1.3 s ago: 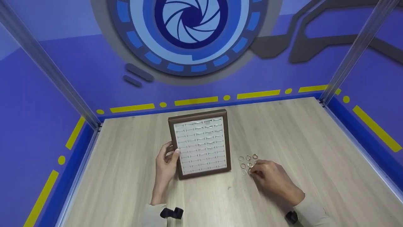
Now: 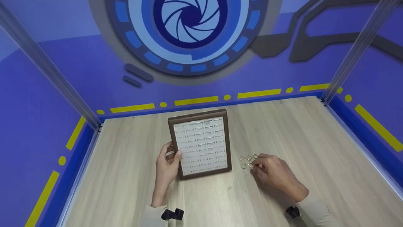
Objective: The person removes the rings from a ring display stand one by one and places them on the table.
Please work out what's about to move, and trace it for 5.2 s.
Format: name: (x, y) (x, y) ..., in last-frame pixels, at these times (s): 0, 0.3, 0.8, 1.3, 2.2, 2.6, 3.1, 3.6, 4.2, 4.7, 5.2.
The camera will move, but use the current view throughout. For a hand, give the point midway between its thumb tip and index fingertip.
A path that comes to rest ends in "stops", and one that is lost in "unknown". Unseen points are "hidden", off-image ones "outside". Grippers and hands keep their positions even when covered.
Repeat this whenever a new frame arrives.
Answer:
right hand: (256, 169) (252, 158) (234, 140) (221, 129) (210, 125) (210, 124) (212, 125) (211, 125) (211, 125) (210, 126) (216, 125)

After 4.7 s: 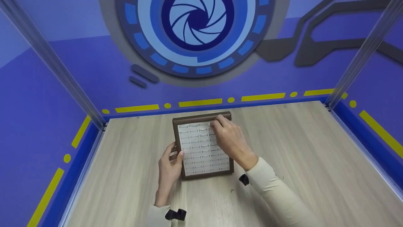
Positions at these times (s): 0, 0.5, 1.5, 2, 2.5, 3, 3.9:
shiny silver ring: (211, 124) (211, 123) (224, 132) (236, 141) (249, 149) (259, 158) (262, 174)
right hand: (214, 127) (220, 127) (227, 138) (239, 148) (253, 157) (261, 165) (264, 178)

